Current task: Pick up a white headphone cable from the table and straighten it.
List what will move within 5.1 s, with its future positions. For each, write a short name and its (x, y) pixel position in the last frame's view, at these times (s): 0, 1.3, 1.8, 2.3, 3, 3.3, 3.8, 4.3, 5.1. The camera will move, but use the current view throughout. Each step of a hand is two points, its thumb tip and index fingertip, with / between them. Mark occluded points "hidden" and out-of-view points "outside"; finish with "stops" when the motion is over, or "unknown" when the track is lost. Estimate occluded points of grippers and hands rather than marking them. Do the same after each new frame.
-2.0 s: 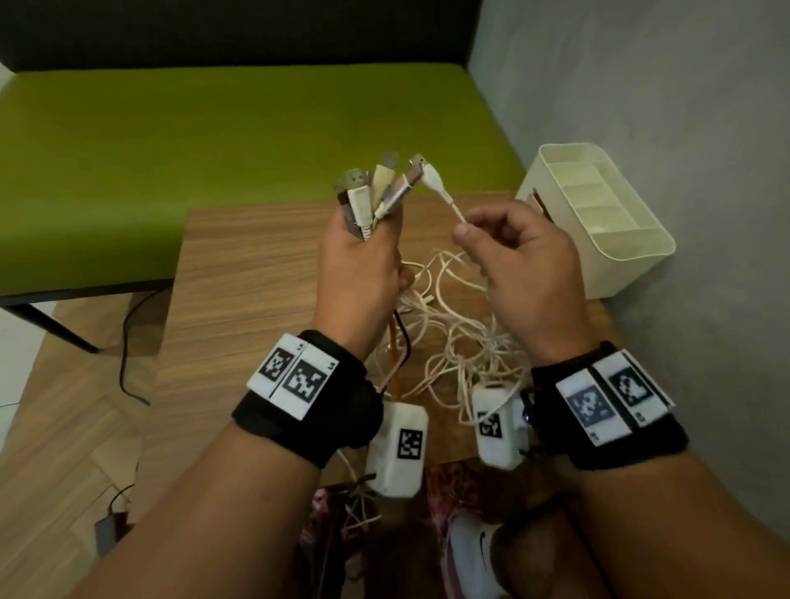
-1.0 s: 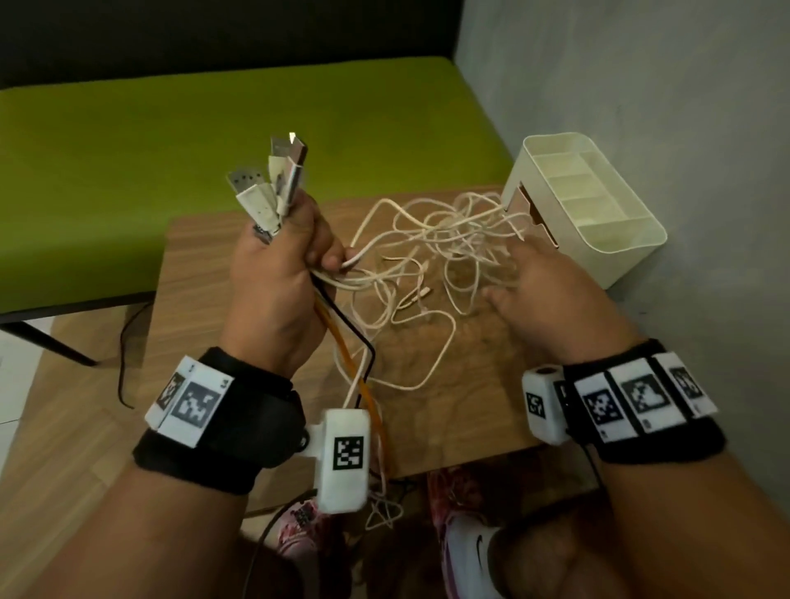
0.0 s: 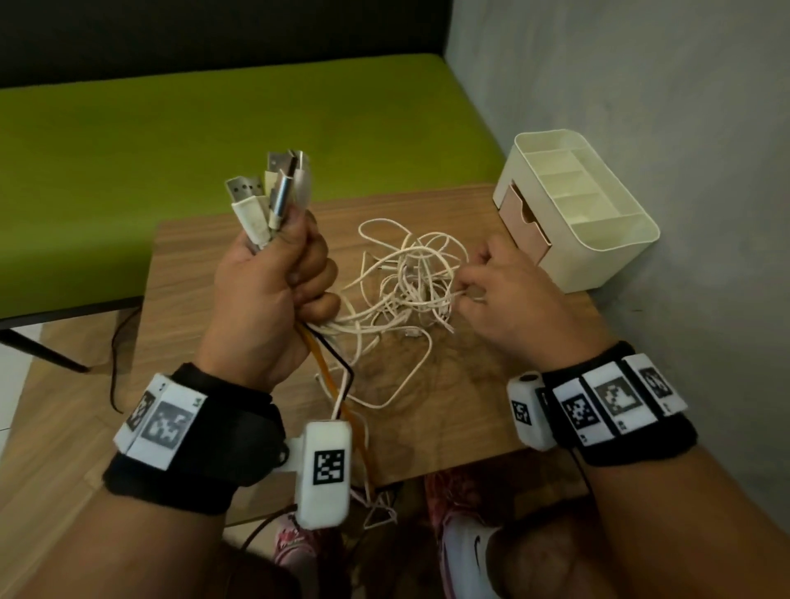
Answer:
bundle of USB charging cables: (268, 204) (364, 262) (248, 234) (364, 271) (229, 223) (337, 255) (283, 221) (291, 255) (380, 269)
tangled white headphone cable: (413, 278) (441, 330) (454, 305) (409, 335) (433, 296) (418, 328) (435, 313) (428, 299) (400, 340)
left hand: (304, 209)/(313, 235) (393, 277)/(391, 268) (282, 264)/(283, 278) (375, 285)/(383, 257) (250, 238)/(262, 249) (312, 256)/(319, 232) (325, 235)/(322, 240) (290, 273)/(301, 287) (379, 280)/(397, 257)
right hand: (455, 294)/(454, 295) (415, 264)/(416, 266) (452, 261)/(462, 277) (402, 294)/(391, 286) (441, 274)/(443, 266) (409, 298)/(410, 301) (439, 288)/(439, 277) (441, 272)/(440, 274) (399, 291)/(397, 287)

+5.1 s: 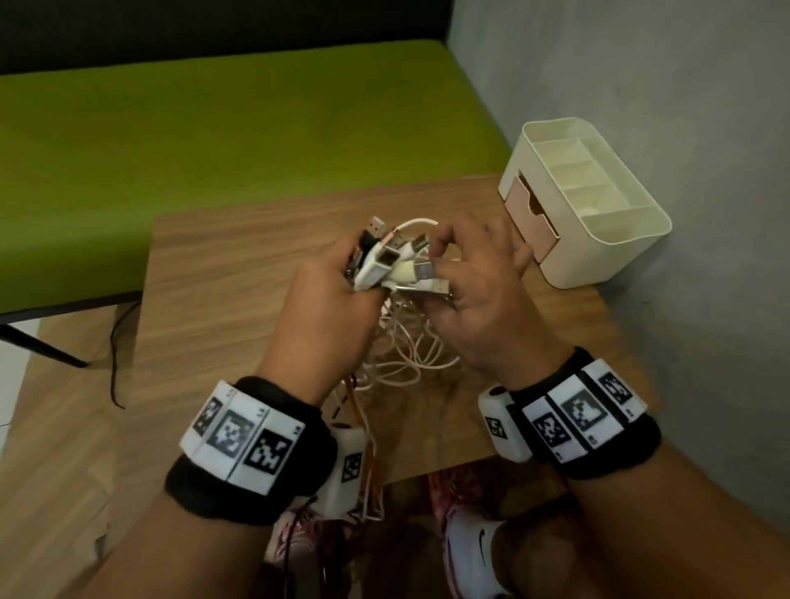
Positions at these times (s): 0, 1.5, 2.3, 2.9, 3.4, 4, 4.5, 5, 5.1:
bundle of USB charging cables: (389, 263) (332, 269) (295, 222) (261, 208) (351, 242) (259, 219) (354, 248) (325, 235) (284, 223)
tangled white headphone cable: (410, 336) (426, 319) (389, 290) (373, 291) (409, 329) (394, 287) (418, 323) (401, 324) (395, 296)
left hand: (388, 274)/(407, 251) (320, 285)/(337, 289) (325, 236)/(330, 251) (311, 226)/(310, 232) (381, 261)/(384, 271) (298, 232)/(298, 244) (384, 261)/(382, 274) (361, 252)/(364, 271) (331, 235)/(334, 257)
right hand: (408, 285)/(406, 281) (431, 272)/(429, 282) (494, 280)/(493, 277) (481, 300)/(489, 310) (403, 280)/(411, 264) (460, 298)/(479, 310) (415, 267)/(443, 287) (402, 301)/(411, 302) (425, 305)/(430, 317)

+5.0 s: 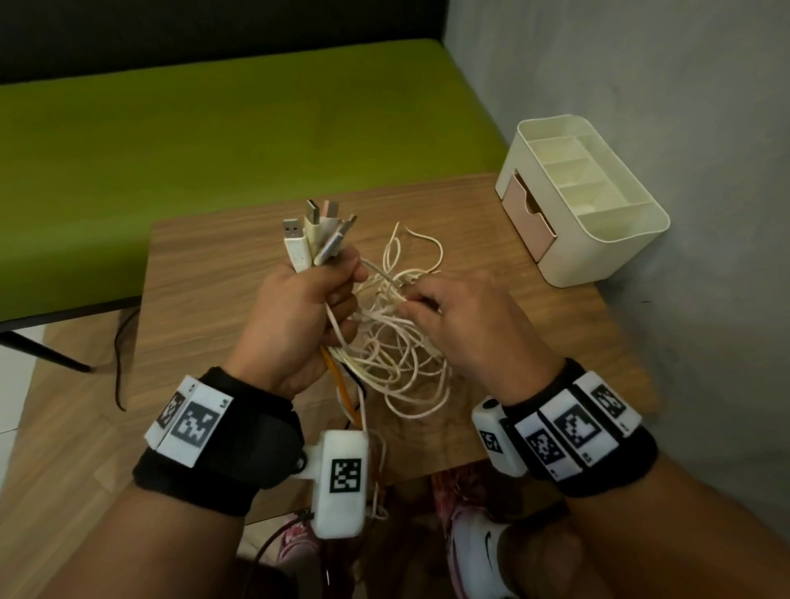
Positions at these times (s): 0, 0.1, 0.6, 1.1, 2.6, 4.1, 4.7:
bundle of USB charging cables: (315, 240) (273, 229) (330, 251) (350, 262) (247, 253) (225, 230) (390, 291)
tangled white headphone cable: (395, 327) (388, 299) (413, 295) (407, 339) (421, 311) (444, 309) (444, 309)
left hand: (352, 256)/(355, 275) (322, 240)/(324, 262) (369, 271)/(371, 290) (394, 284)/(384, 302) (294, 260)/(317, 260) (273, 216)/(297, 247) (442, 322)/(403, 328)
right hand: (395, 304)/(405, 305) (420, 307)/(425, 320) (456, 286)/(449, 274) (408, 331)/(378, 297) (450, 342)/(443, 267) (444, 471)/(429, 471) (419, 282)/(417, 266)

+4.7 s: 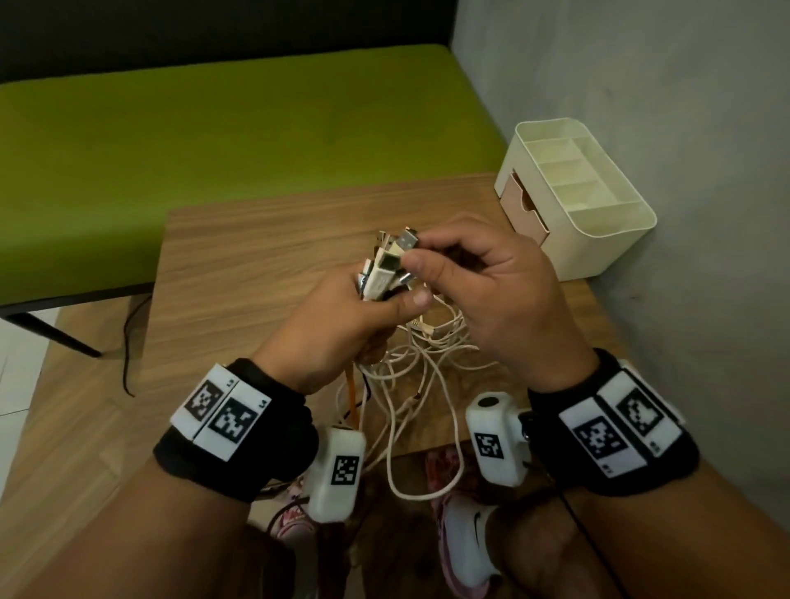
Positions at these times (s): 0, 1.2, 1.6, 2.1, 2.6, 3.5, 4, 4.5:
bundle of USB charging cables: (386, 268) (384, 286) (366, 265) (333, 252) (340, 245) (297, 244) stops
tangled white headphone cable: (438, 336) (438, 336) (438, 336) (438, 336) (438, 336) (464, 269) (459, 276) (464, 265)
left hand: (433, 297)/(398, 303) (421, 339)/(427, 315) (399, 314)/(389, 278) (369, 272)/(353, 271) (375, 264)/(360, 251) (327, 265)/(313, 257) (330, 268)/(315, 260) (329, 269)/(311, 264)
right hand: (413, 259)/(412, 246) (381, 295)/(361, 265) (438, 244)/(433, 204) (483, 253)/(482, 249) (510, 259)/(506, 257) (492, 313)/(488, 310) (473, 324)/(462, 285) (479, 294)/(488, 253)

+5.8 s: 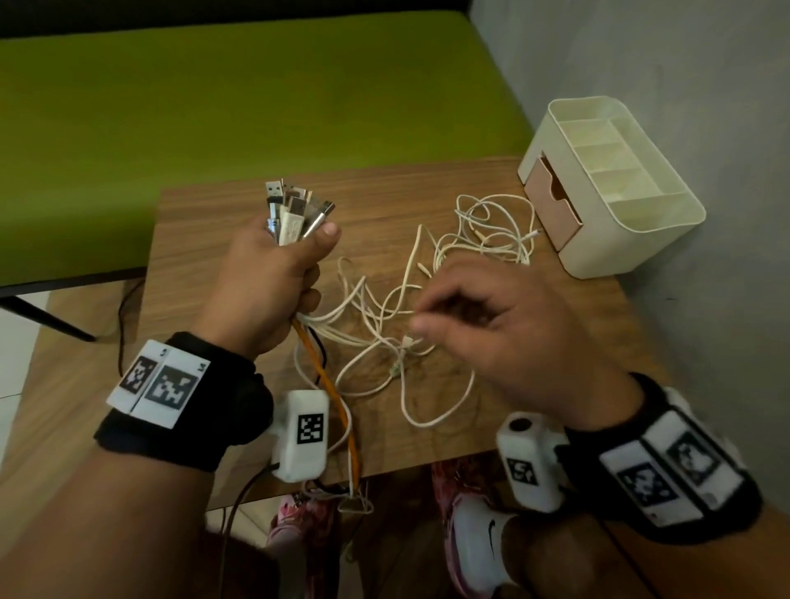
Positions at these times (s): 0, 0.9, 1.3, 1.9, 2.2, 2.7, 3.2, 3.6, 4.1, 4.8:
bundle of USB charging cables: (294, 217) (242, 213) (210, 199) (272, 236) (304, 261) (309, 253) (315, 246) (250, 225) (290, 178) hidden
tangled white headphone cable: (488, 237) (488, 237) (488, 237) (488, 237) (488, 237) (465, 283) (472, 248) (489, 248) (475, 302) (475, 383)
left hand: (332, 230)/(314, 229) (282, 223)/(262, 225) (249, 196)/(236, 206) (324, 235)/(299, 255) (352, 265)/(327, 284) (349, 260)/(329, 269) (353, 258)/(336, 267) (295, 231)/(274, 240) (366, 193)/(333, 213) unknown
right hand: (412, 316)/(412, 314) (665, 189)/(654, 184) (576, 292)/(577, 303) outside (504, 319)/(498, 304) (495, 262)/(501, 259) (506, 243)/(516, 217) (529, 242)/(535, 233) (490, 309)/(486, 222) (562, 337)/(564, 348)

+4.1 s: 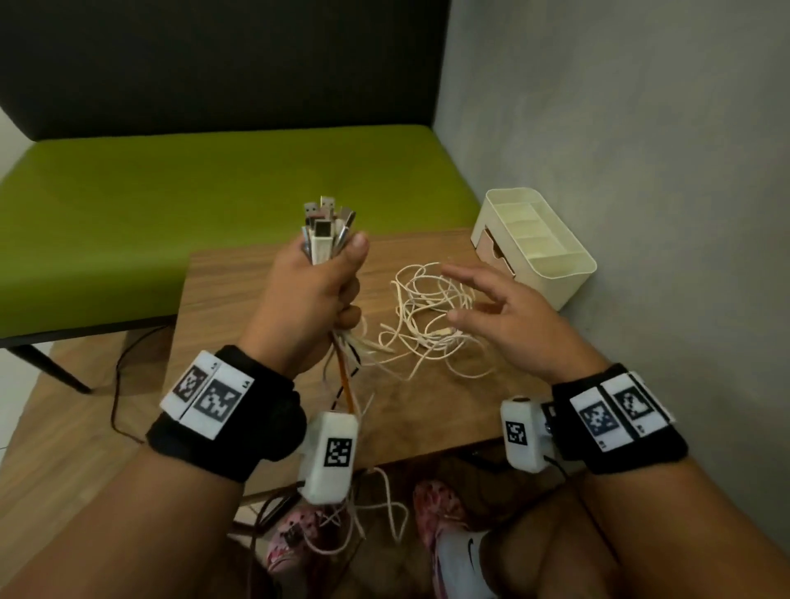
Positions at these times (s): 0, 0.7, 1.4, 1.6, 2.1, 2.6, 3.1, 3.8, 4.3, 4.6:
bundle of USB charging cables: (325, 232) outside (187, 154) (207, 181) (233, 224) (209, 261) (260, 296) (275, 309) (286, 309) (297, 310)
tangled white headphone cable: (432, 311) (438, 373) (436, 371) (433, 369) (437, 348) (451, 347) (452, 353) (444, 368) stops
left hand: (364, 241)/(347, 250) outside/(125, 25) (250, 149)/(222, 181) (262, 174)/(239, 205) (282, 221)/(264, 239) (251, 264)/(232, 280) (292, 303)/(279, 312) (307, 318)/(295, 324) (315, 319)/(299, 329) (325, 318)/(310, 328)
right hand: (441, 314)/(437, 261) (490, 334)/(494, 344) (504, 367)/(484, 355) (479, 327)/(479, 323) (473, 335)/(473, 328) (482, 313)/(479, 327) (514, 327)/(516, 341) (464, 308)/(465, 308) (495, 326)/(501, 334) (495, 331)/(499, 339)

